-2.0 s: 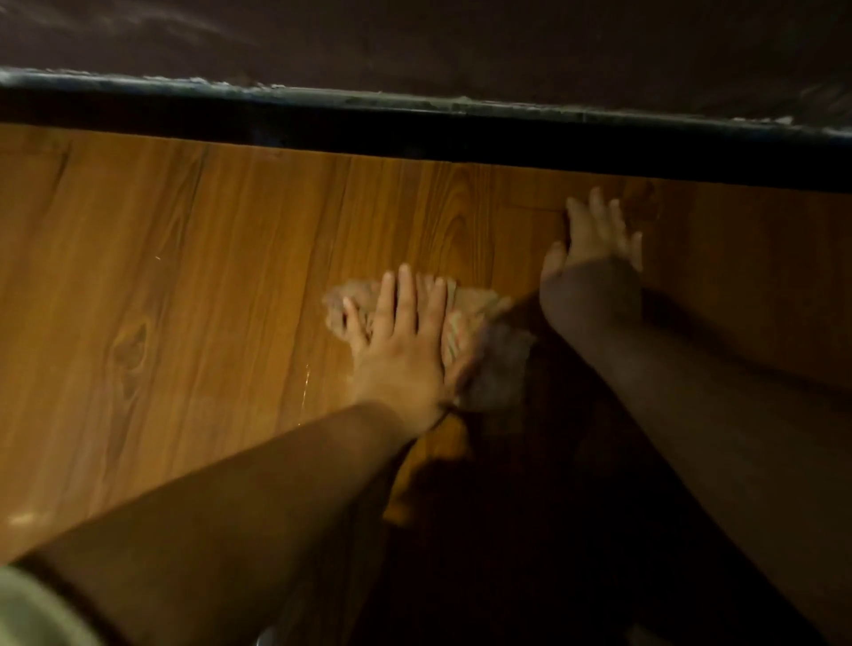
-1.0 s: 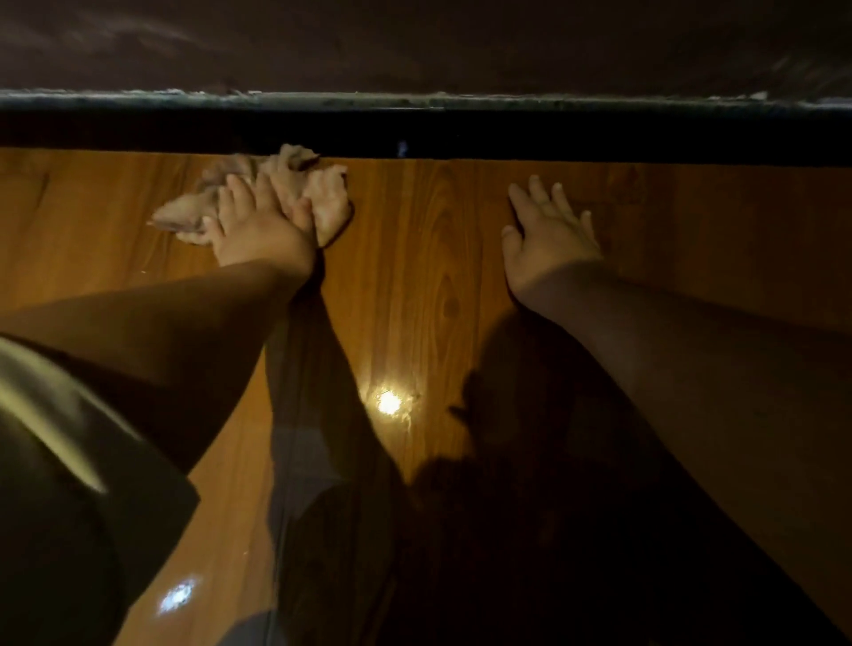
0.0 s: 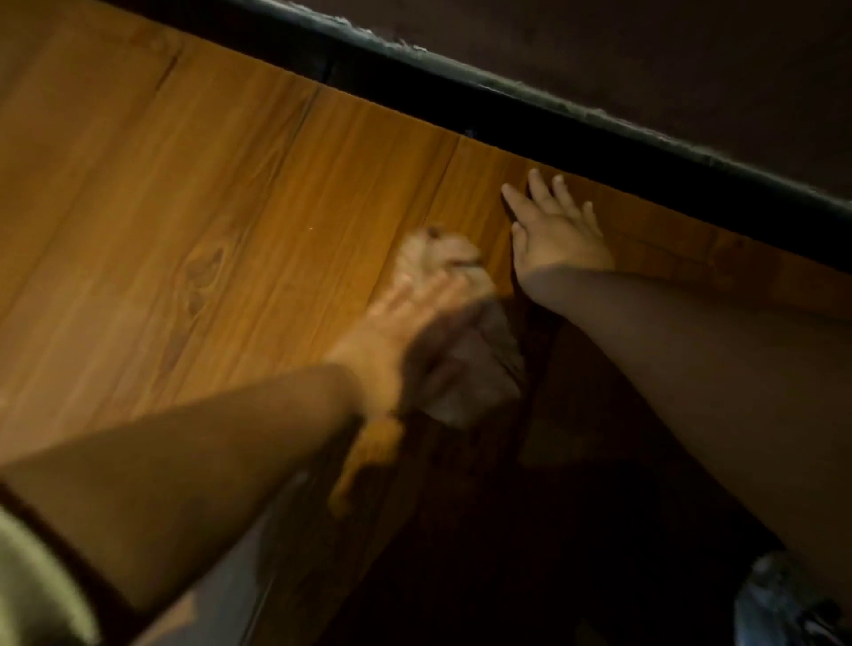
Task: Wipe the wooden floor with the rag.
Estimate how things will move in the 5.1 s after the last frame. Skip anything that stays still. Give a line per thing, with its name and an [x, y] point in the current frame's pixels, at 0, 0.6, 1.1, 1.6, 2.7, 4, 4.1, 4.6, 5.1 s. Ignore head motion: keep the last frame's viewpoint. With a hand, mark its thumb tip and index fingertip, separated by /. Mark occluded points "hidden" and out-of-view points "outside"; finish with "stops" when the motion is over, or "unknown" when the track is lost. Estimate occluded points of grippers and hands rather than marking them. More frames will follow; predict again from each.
pale pink patterned rag: [457, 330] [431, 297] [462, 341] [230, 257] [169, 216] [262, 139] [261, 138] [139, 177] [217, 78]
left hand: [459, 357]/[467, 294] [441, 332]/[442, 266] [470, 392]/[478, 326] [131, 272]/[90, 231] [79, 311]/[36, 282] [20, 283]/outside [23, 285]/outside [14, 279]/outside [14, 284]/outside
right hand: [519, 219]/[507, 178] [494, 241]/[501, 193] [507, 223]/[516, 182] [255, 315]/[227, 252] [173, 174]/[166, 167] [258, 185]/[247, 142] [256, 186]/[245, 139] [149, 236]/[130, 200] [214, 137]/[195, 80]

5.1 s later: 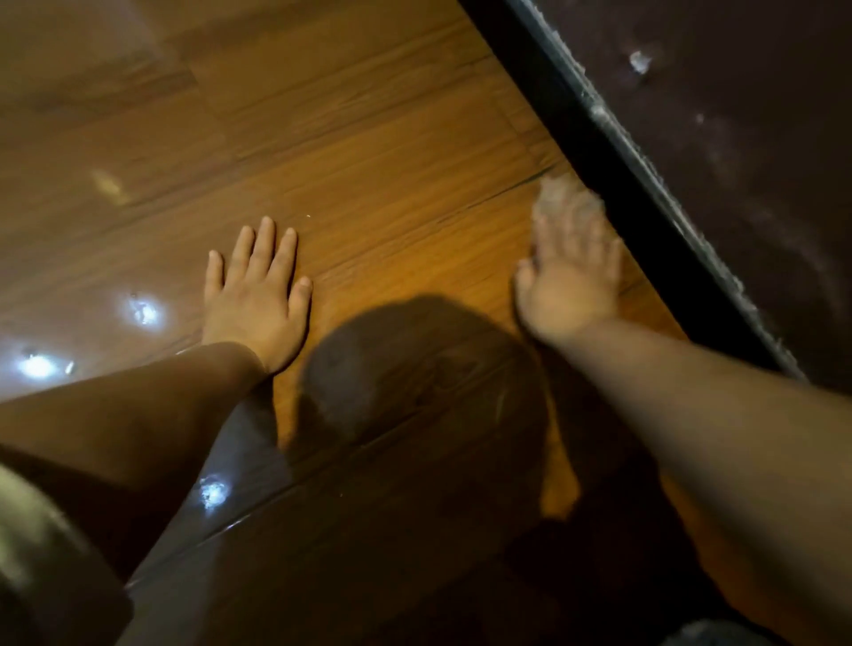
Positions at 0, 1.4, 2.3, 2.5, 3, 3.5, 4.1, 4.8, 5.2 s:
pale pink patterned rag: [570, 224] [342, 264] [522, 128] [450, 145] [501, 114] [496, 109] [479, 78] [293, 166] [365, 175]
left hand: [303, 274]/[288, 230] [249, 360]/[221, 279] [229, 286]/[192, 256] [242, 243]/[206, 206] [246, 235]/[209, 203] [246, 237]/[207, 205] [248, 229]/[213, 199] [240, 227]/[204, 196] [245, 214]/[210, 179]
right hand: [526, 261]/[546, 207] [358, 325]/[356, 308] [502, 161]/[500, 117] [426, 192]/[428, 165] [478, 150]/[479, 110] [472, 143]/[477, 104] [448, 110]/[453, 68] [322, 179]/[300, 158] [339, 223]/[337, 187]

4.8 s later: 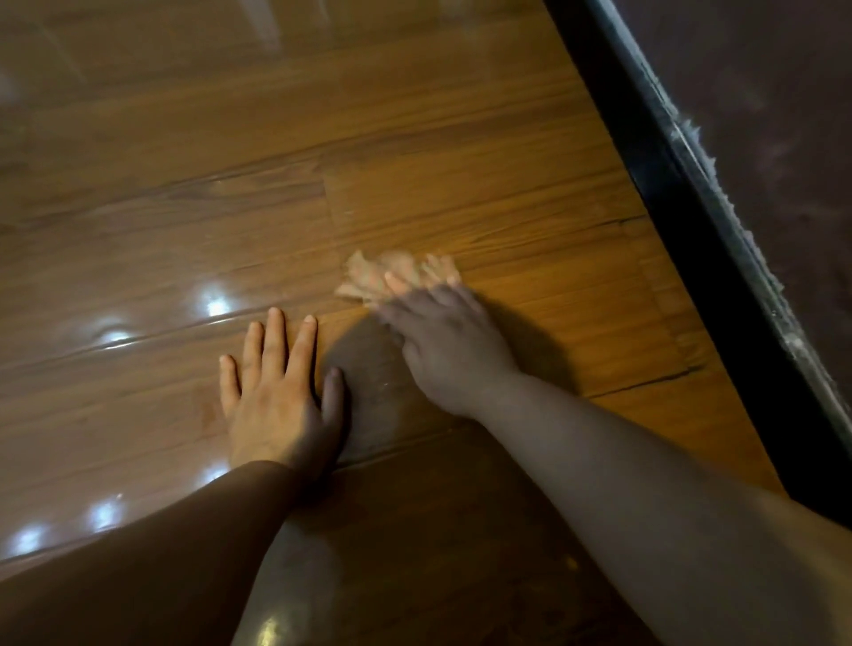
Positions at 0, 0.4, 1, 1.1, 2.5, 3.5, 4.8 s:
pale pink patterned rag: [402, 286] [485, 335] [438, 386] [318, 493] [203, 327] [382, 330] outside
left hand: [336, 367]/[307, 316] [345, 351]/[318, 301] [195, 437]/[162, 383] [193, 435]/[158, 381] [190, 436]/[163, 384] [180, 434]/[155, 381] outside/[197, 609]
right hand: [430, 307]/[411, 277] [445, 386]/[448, 334] [405, 438]/[404, 374] [336, 548]/[292, 489] [217, 359]/[175, 334] [372, 373]/[357, 316] [372, 441]/[403, 379]

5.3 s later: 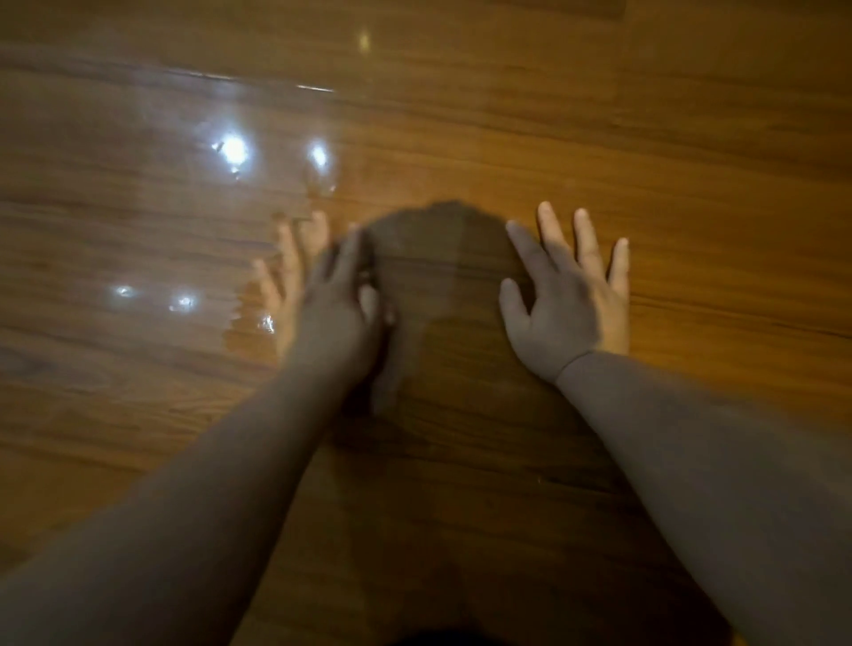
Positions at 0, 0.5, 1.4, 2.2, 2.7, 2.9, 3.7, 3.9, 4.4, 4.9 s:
pale pink patterned rag: [333, 276] [369, 282] [228, 301] [324, 255] [352, 112] [351, 87] [419, 161] stops
left hand: [370, 284]/[356, 220] [423, 312]/[412, 250] [258, 311]/[244, 254] [343, 273]/[365, 215] [390, 137]/[394, 107] [385, 75]/[359, 27] [193, 122]/[154, 73] [159, 145]/[120, 99] [157, 151]/[128, 105] [163, 149]/[138, 111]
right hand: [509, 276]/[518, 220] [500, 269]/[511, 215] [459, 238]/[473, 189] [456, 242]/[471, 192] [456, 241]/[475, 190] [458, 244]/[474, 192] [458, 241]/[474, 187] [454, 242]/[477, 189] [457, 243]/[481, 197] [437, 197]/[483, 165]

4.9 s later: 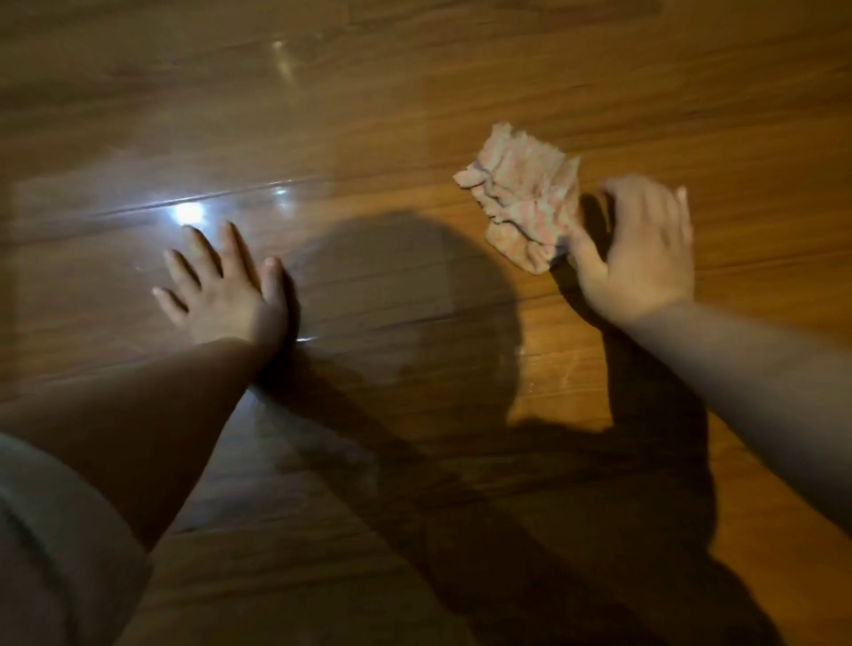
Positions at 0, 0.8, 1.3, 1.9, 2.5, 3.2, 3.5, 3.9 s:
pale pink patterned rag: [522, 197] [412, 342] [410, 284] [383, 253] [288, 295] [178, 267] [411, 127] [290, 107]
left hand: [270, 261]/[225, 232] [189, 304]/[188, 260] [115, 339]/[112, 293] [100, 329]/[104, 291] [70, 231]/[89, 230] [96, 213]/[91, 172] [91, 209]/[92, 172] [38, 210]/[25, 171]
right hand: [571, 230]/[593, 186] [380, 376]/[379, 305] [371, 314]/[376, 243] [304, 309]/[320, 252] [249, 320]/[270, 265] [141, 284]/[129, 243] [362, 141]/[401, 93] [255, 118]/[261, 73]

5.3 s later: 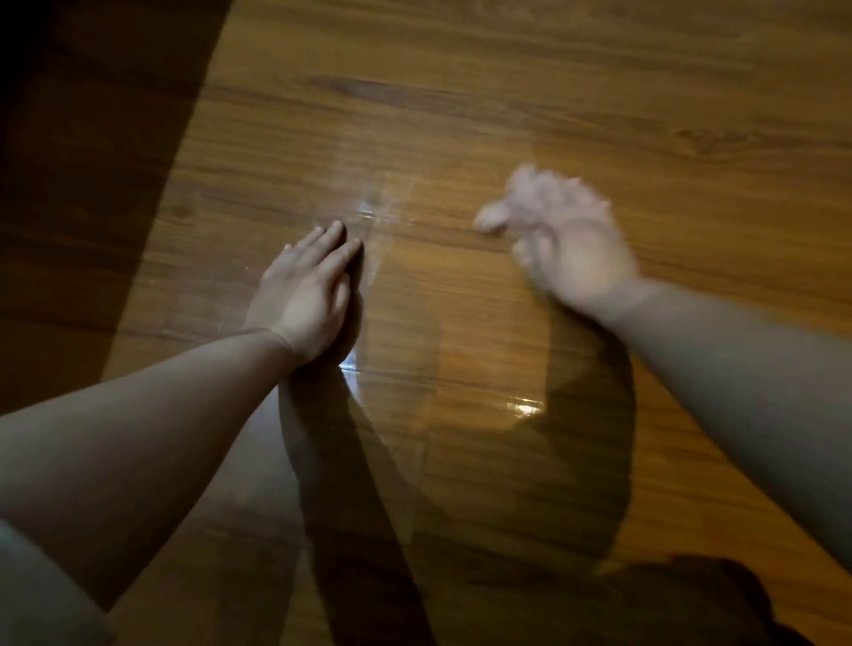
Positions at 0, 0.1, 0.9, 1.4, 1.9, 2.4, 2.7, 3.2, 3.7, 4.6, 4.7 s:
pale pink patterned rag: [546, 220] [573, 200] [397, 375] [270, 500] [376, 405] [306, 333] [227, 284] [315, 205] [382, 143] [435, 134] [466, 145]
right hand: [531, 230]/[526, 180] [543, 215]/[551, 171] [470, 274]/[459, 234] [431, 259]/[420, 213] [413, 252]/[408, 208] [428, 237]/[430, 191] [471, 200]/[485, 157] [492, 191]/[516, 148] [490, 194]/[516, 150] [480, 198]/[526, 146] [477, 198]/[525, 148]

